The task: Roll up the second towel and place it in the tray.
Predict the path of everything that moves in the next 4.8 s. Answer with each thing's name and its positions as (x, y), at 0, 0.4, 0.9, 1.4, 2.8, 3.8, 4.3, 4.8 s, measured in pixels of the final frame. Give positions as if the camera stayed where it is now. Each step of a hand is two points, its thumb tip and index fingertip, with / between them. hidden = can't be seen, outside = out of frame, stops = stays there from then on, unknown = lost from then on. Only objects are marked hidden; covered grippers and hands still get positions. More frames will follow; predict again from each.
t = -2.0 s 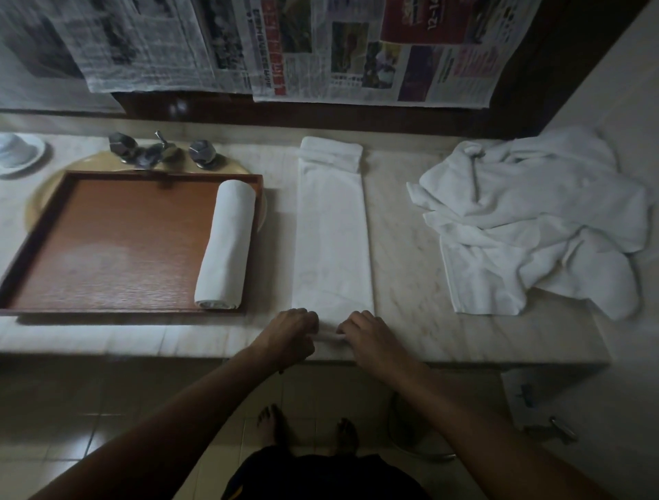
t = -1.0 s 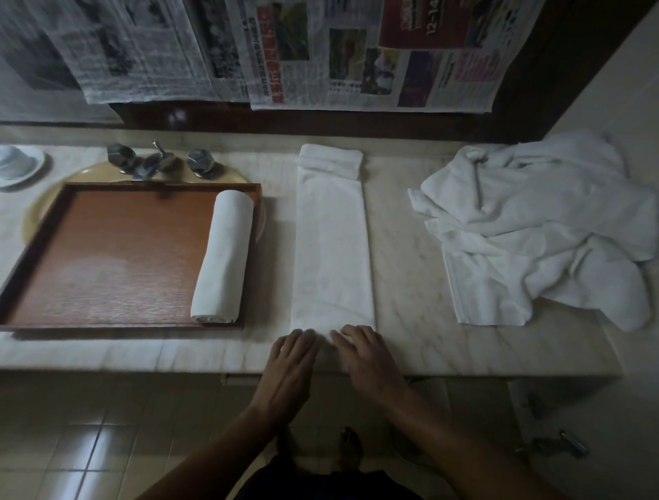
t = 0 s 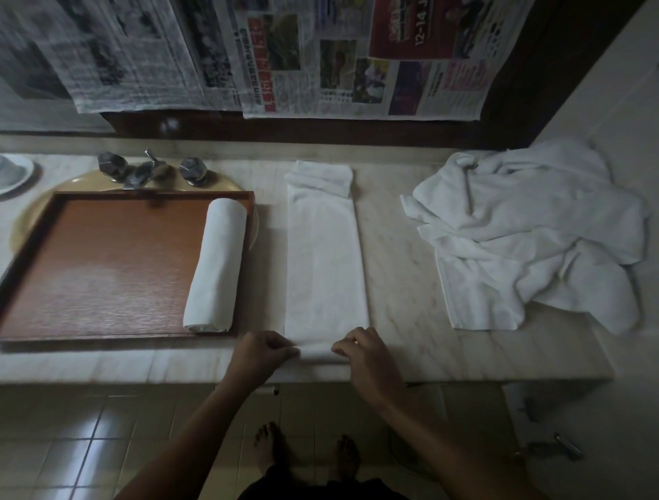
left hand: (297, 352)/(293, 351) (301, 352)/(297, 338) (280, 378)/(307, 341) (285, 376)/(298, 368) (291, 379)/(314, 330) (291, 354)/(294, 341) (286, 352)/(284, 347) (297, 374)/(311, 327)
right hand: (355, 360)/(336, 350) (345, 361)/(334, 342) (354, 361)/(338, 345) (350, 356)/(346, 354) (347, 368)/(334, 336) (353, 351)/(352, 349) (348, 371)/(335, 343) (340, 367)/(331, 325)

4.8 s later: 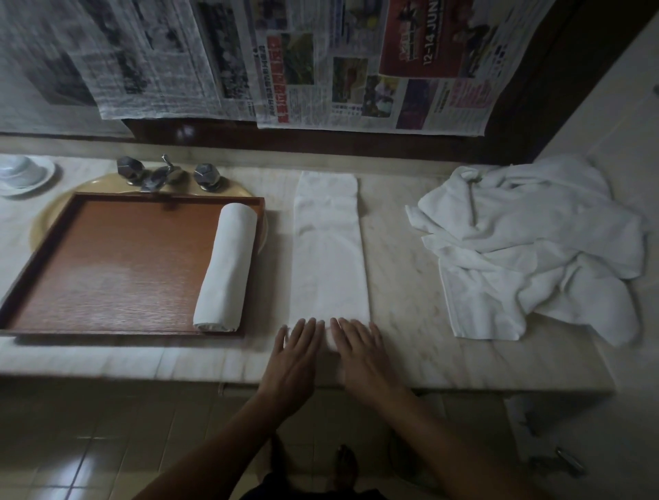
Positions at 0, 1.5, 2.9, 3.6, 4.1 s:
white hand towel: (329, 266) (330, 276) (330, 291) (331, 285) (330, 283)
left hand: (301, 377)/(316, 331) (295, 351)/(291, 346) (299, 368)/(301, 348) (307, 348)/(295, 322) (307, 358)/(314, 321)
right hand: (343, 371)/(336, 329) (353, 379)/(339, 348) (356, 366)/(350, 348) (349, 380)/(333, 344) (347, 363)/(331, 319)

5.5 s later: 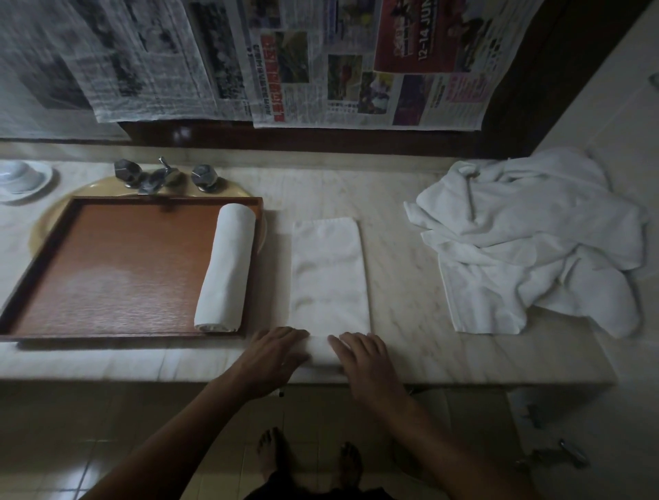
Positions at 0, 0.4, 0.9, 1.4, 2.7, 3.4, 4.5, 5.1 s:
white hand towel: (328, 295) (328, 309) (329, 307) (328, 299) (330, 314) (331, 332) (328, 321) (328, 332)
left hand: (307, 350)/(309, 329) (306, 374)/(295, 353) (304, 357)/(294, 350) (305, 364)/(307, 321) (313, 351)/(302, 332) (316, 372)/(310, 341) (324, 350)/(322, 321) (319, 337)/(314, 343)
right hand: (347, 373)/(335, 340) (342, 376)/(332, 347) (340, 397)/(324, 356) (344, 366)/(325, 319) (352, 392)/(330, 340) (340, 377)/(345, 344) (348, 369)/(333, 329) (336, 347)/(333, 327)

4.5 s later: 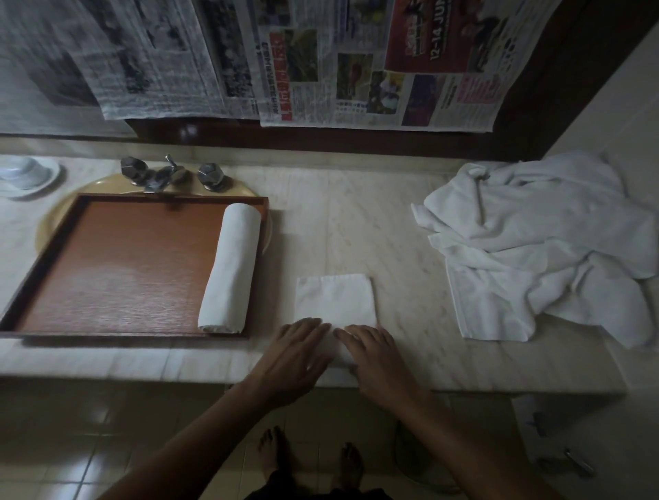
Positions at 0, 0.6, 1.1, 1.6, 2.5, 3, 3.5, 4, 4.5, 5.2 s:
white hand towel: (334, 325) (333, 336) (331, 329) (331, 332) (329, 346) (323, 332) (313, 332) (203, 277) (179, 285) (184, 285)
left hand: (329, 354)/(327, 325) (324, 342)/(319, 346) (320, 322)/(313, 323) (312, 358)/(324, 318) (318, 358)/(309, 328) (311, 334)/(306, 334) (295, 314)/(287, 311) (161, 276)/(162, 280) (147, 287)/(153, 294) (185, 279)/(180, 254)
right hand: (353, 373)/(338, 332) (341, 352)/(338, 331) (348, 384)/(336, 331) (353, 360)/(333, 317) (350, 389)/(334, 338) (345, 352)/(328, 314) (319, 363)/(330, 302) (226, 251)/(235, 248) (157, 243)/(191, 241) (218, 256)/(245, 236)

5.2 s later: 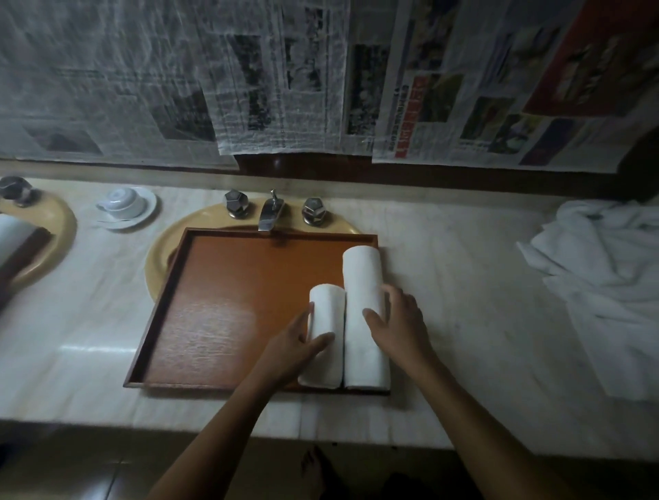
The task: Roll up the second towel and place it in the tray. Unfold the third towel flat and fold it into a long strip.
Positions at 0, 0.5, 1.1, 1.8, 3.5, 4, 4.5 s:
white hand towel: (602, 253) (602, 253) (602, 253) (602, 253) (602, 253) (543, 297) (476, 347)
left hand: (332, 332)/(313, 301) (333, 340)/(325, 312) (322, 343)/(310, 312) (314, 323)/(303, 301) outside unknown
right hand: (364, 308)/(385, 285) (361, 342)/(387, 313) (364, 343)/(386, 315) (386, 336)/(395, 316) outside outside (635, 323)/(604, 307)

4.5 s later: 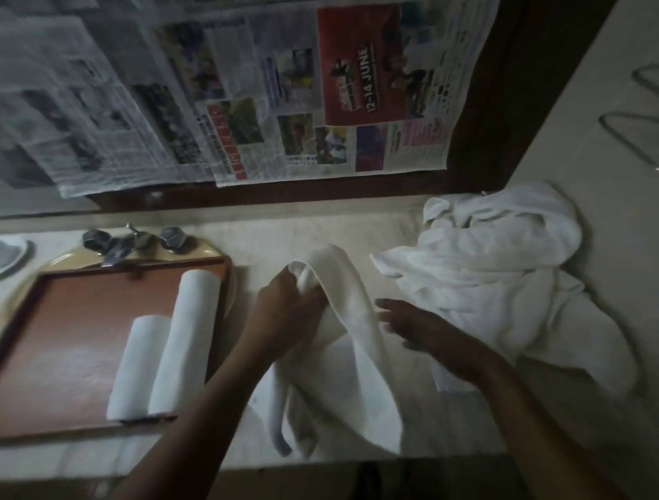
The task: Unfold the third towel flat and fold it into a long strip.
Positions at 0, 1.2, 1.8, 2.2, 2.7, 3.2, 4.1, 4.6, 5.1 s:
white hand towel: (335, 356) (303, 438) (274, 441) (293, 445) (290, 423) (296, 430) (232, 473) (307, 495) (337, 387)
left hand: (330, 283)/(318, 288) (153, 469)/(169, 483) (150, 494)/(154, 487) (82, 471)/(103, 489) (76, 444)/(101, 449) (110, 440)/(98, 411) outside outside (233, 333)/(236, 342)
right hand: (375, 320)/(372, 306) outside outside/(177, 489) outside (345, 484)/(353, 491) (327, 499)/(309, 484) outside outside (409, 336)/(404, 338)

